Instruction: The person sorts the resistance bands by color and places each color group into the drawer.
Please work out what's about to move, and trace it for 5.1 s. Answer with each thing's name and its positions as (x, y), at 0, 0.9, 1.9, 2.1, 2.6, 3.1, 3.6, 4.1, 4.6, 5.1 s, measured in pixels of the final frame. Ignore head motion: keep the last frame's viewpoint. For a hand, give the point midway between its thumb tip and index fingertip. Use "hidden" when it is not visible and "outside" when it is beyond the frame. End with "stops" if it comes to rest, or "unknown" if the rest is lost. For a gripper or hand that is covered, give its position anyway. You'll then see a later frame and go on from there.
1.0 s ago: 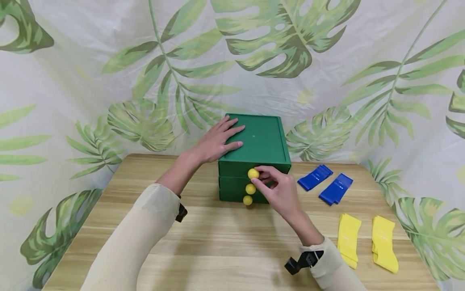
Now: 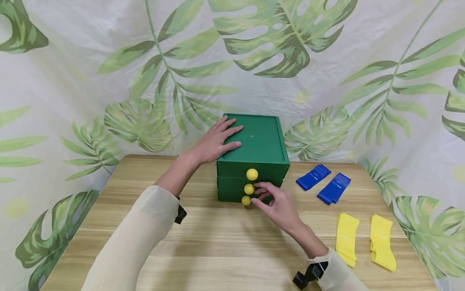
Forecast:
green middle drawer with yellow knob: (250, 185) (250, 186) (250, 197) (250, 200) (250, 205) (250, 211) stops
right hand: (243, 193) (239, 190) (239, 209) (239, 213) (240, 222) (240, 232) (247, 233) (264, 230) (283, 215) (299, 204)

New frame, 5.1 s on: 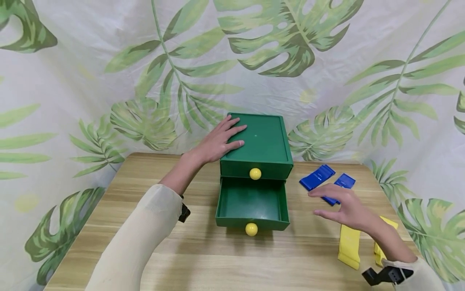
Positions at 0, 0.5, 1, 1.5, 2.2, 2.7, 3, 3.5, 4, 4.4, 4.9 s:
blue resistance band: (340, 186) (340, 186) (340, 186) (340, 186) (334, 193) (332, 194) (331, 194) stops
right hand: (302, 204) (315, 200) (321, 197) (324, 196) (321, 196) (317, 196) (317, 195) (313, 199) (311, 202) stops

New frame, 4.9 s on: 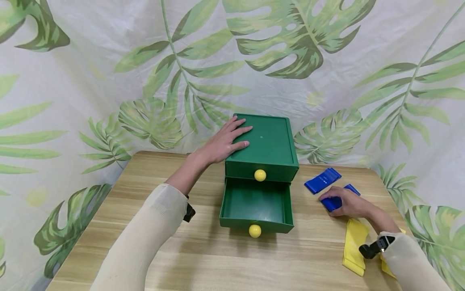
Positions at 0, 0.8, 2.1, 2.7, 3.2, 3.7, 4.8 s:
blue resistance band: (336, 201) (339, 202) (331, 188) (329, 185) (318, 186) (299, 188) (256, 204)
right hand: (313, 207) (316, 200) (325, 182) (326, 183) (315, 185) (293, 184) (244, 198)

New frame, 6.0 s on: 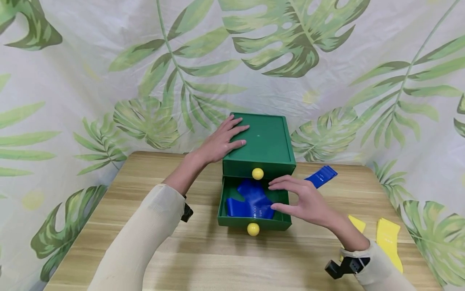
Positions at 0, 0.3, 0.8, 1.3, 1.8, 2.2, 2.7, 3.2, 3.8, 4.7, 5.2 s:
blue resistance band: (321, 176) (321, 176) (321, 176) (321, 176) (321, 176) (317, 180) (317, 181) (316, 181) (316, 181) (320, 188) (320, 189)
right hand: (262, 198) (277, 196) (295, 191) (299, 187) (300, 184) (299, 185) (298, 184) (300, 185) (299, 184) (301, 181) (304, 180)

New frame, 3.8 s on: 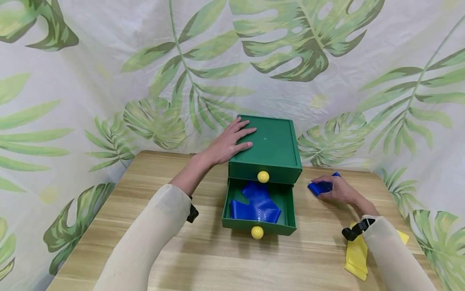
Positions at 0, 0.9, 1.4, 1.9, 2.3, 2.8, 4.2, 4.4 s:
blue resistance band: (323, 186) (326, 193) (327, 193) (323, 189) (322, 188) (326, 186) (289, 192) (279, 196)
right hand: (305, 188) (307, 185) (310, 184) (316, 180) (318, 177) (322, 174) (286, 179) (274, 186)

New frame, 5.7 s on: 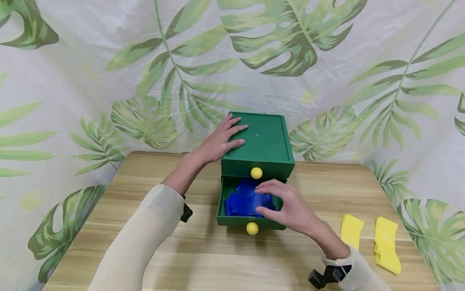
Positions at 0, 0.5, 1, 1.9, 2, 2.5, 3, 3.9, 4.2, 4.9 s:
green middle drawer with yellow knob: (253, 210) (253, 210) (253, 210) (253, 210) (253, 210) (253, 207) (253, 199) (253, 188) (254, 184) (254, 184)
right hand: (246, 201) (250, 215) (247, 231) (243, 232) (243, 231) (243, 224) (243, 212) (244, 193) (244, 189) (244, 189)

